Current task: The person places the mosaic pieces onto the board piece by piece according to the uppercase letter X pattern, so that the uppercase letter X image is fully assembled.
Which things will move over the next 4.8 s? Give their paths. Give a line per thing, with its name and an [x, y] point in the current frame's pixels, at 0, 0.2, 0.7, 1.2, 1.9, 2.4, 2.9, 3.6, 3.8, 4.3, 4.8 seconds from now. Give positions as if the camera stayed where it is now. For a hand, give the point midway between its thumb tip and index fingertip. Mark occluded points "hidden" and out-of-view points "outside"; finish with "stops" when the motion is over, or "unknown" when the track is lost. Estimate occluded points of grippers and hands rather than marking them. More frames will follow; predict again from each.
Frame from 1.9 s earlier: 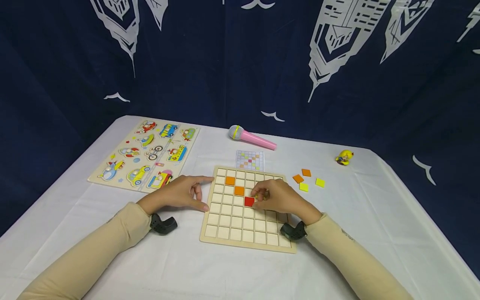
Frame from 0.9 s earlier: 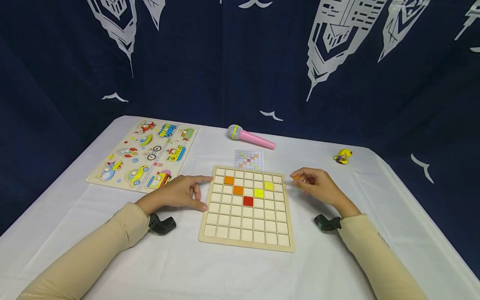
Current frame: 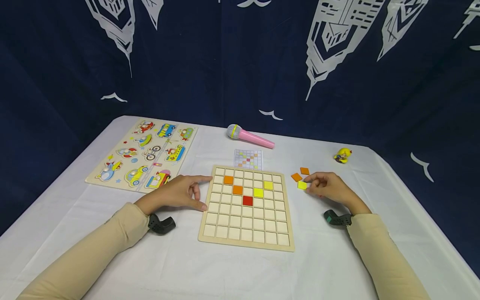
yellow square mosaic tile: [302, 185] [303, 185] [302, 186] [295, 187] [278, 193] [262, 201] [248, 205] [237, 209] stops
right hand: [310, 186] [310, 187] [310, 187] [304, 189] [287, 196] [271, 203] [257, 208] [246, 212] [245, 212] [255, 208] [277, 198]

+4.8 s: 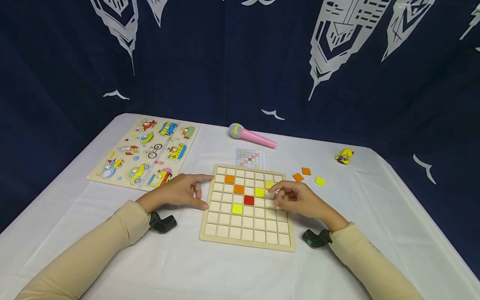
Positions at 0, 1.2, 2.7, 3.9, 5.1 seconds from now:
orange square mosaic tile: [298, 178] [298, 177] [291, 186] [263, 211] [259, 212]
right hand: [278, 198] [305, 176] [301, 189] [271, 213] [270, 213]

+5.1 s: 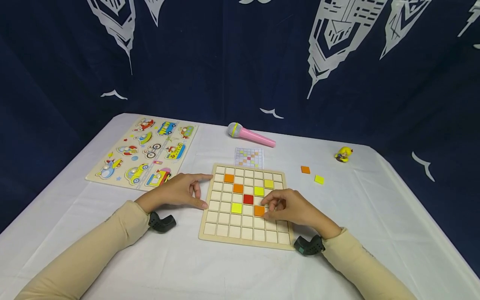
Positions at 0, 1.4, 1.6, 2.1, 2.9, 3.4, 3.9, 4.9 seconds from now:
yellow square mosaic tile: [319, 179] [319, 179] [321, 181] [321, 181] [314, 178] [292, 182] [267, 195] [229, 218]
right hand: [269, 212] [331, 173] [330, 176] [328, 181] [322, 181] [301, 185] [277, 198] [240, 220]

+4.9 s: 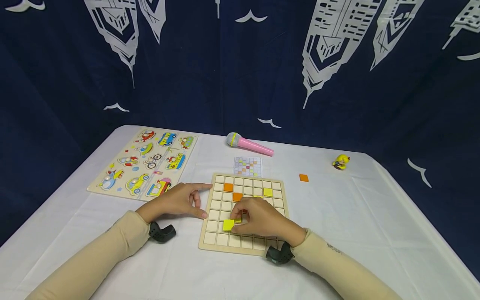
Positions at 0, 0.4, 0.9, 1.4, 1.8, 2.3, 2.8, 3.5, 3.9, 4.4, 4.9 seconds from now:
orange square mosaic tile: [304, 178] [304, 178] [304, 178] [304, 178] [304, 178] [304, 178] [304, 177] [302, 178] [301, 179] [300, 182] [294, 192]
right hand: [239, 227] [233, 229] [246, 214] [281, 188] [297, 178] [310, 175] [312, 178] [311, 180] [310, 181] [310, 183] [303, 194]

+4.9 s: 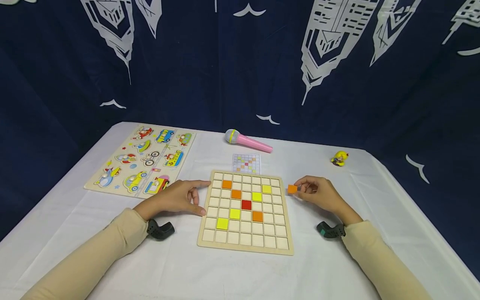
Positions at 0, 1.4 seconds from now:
orange square mosaic tile: [293, 189] [270, 228]
right hand: [302, 191] [280, 231]

